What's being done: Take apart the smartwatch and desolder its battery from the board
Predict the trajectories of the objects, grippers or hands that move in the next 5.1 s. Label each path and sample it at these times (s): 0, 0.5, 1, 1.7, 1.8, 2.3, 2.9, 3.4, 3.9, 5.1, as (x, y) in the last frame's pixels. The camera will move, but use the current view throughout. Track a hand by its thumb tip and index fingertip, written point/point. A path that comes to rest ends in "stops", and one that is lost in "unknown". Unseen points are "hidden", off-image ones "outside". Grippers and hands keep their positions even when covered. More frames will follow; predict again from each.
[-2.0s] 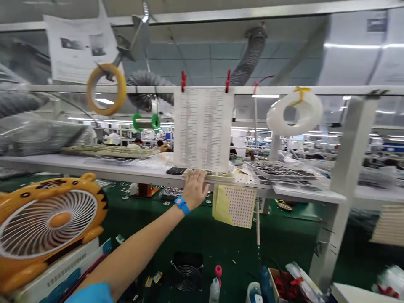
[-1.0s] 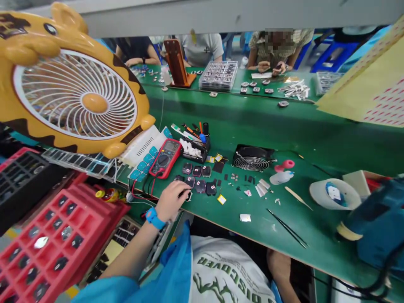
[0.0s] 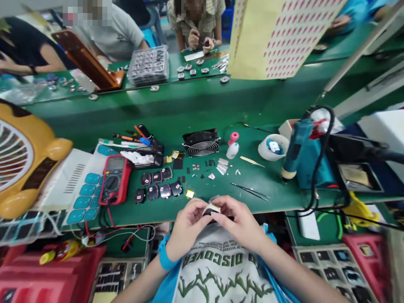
black smartwatch body: (211, 210) (210, 212) (153, 208) (152, 208) (151, 207) (151, 207) (151, 207) (151, 207) (151, 207) hidden
black tweezers: (250, 191) (250, 191) (250, 191) (250, 191) (250, 191) (249, 191) (260, 192) (252, 193) (248, 191) hidden
yellow sheet of red arrow stickers: (278, 38) (278, 38) (278, 38) (278, 38) (278, 38) (278, 38) (278, 38) (278, 38) (278, 38) (282, 8)
left hand: (212, 214)/(209, 212) (210, 213)/(210, 212) (154, 208)/(155, 202) (173, 207)/(175, 202) (194, 206)/(197, 201) (215, 201)/(216, 198) (216, 200)/(218, 195) (193, 196)/(194, 201) (190, 183)/(186, 194) (277, 32)/(251, 26)
right hand: (212, 213)/(210, 207) (215, 220)/(211, 214) (223, 209)/(222, 210) (215, 201)/(217, 202) (214, 201)/(216, 202) (249, 191)/(251, 192) (245, 195)/(245, 197) (239, 196)/(236, 195) (240, 195)/(232, 197) unknown

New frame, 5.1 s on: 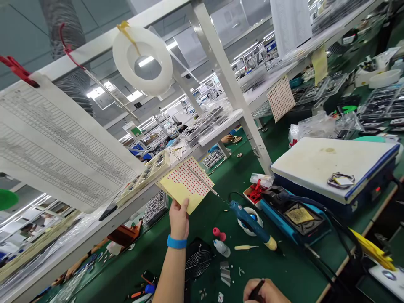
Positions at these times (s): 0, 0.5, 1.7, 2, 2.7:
black tweezers: hidden (208, 199) (209, 198) (207, 197) (232, 250)
left hand: (186, 196)/(180, 195) (193, 195)/(188, 190) (192, 195)/(189, 191) (192, 194)/(189, 190) (192, 250)/(187, 246)

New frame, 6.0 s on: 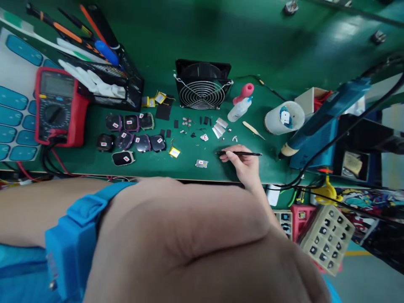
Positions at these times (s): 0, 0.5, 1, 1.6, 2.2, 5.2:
black tweezers: (240, 153) (236, 155) (235, 158) (235, 163) (231, 164) hidden

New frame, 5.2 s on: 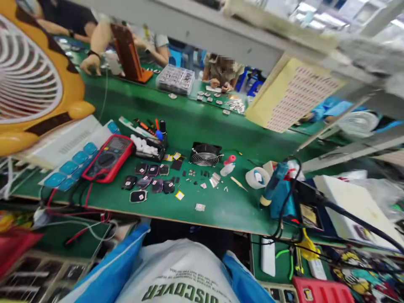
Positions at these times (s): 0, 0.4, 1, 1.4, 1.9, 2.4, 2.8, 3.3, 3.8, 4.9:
small silver watch module: (200, 207) (200, 207) (203, 209) (203, 210) (200, 210) (200, 210) (200, 210) (201, 209) (199, 212) (203, 217)
black tweezers: hidden hidden (242, 206) (226, 200) (233, 205) stops
black soldering iron: hidden hidden hidden hidden hidden hidden hidden hidden (240, 217) (229, 216)
thin solder wire: hidden hidden hidden hidden hidden (150, 124) (134, 112) (149, 110) (140, 107) (147, 106)

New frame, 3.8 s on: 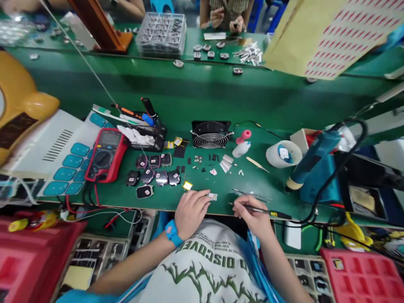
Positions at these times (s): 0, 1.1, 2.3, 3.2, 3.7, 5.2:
black soldering iron: (259, 210) (243, 210) (237, 207) (240, 207) (240, 208) hidden
thin solder wire: (104, 88) (118, 85) (109, 104) (110, 110) (108, 113) (93, 113)
left hand: (209, 203)/(213, 202) (211, 201)/(211, 204) (211, 200)/(210, 206) (212, 200)/(210, 206) (212, 199)/(211, 205) (87, 112)/(103, 120)
right hand: (236, 204)/(233, 208) (219, 202)/(221, 208) (218, 198)/(217, 207) stops

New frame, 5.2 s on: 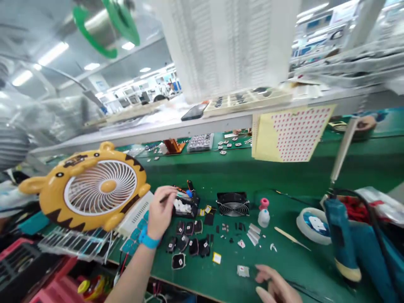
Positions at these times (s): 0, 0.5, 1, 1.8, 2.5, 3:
small silver watch module: (243, 271) (243, 271) (243, 271) (245, 269) outside outside

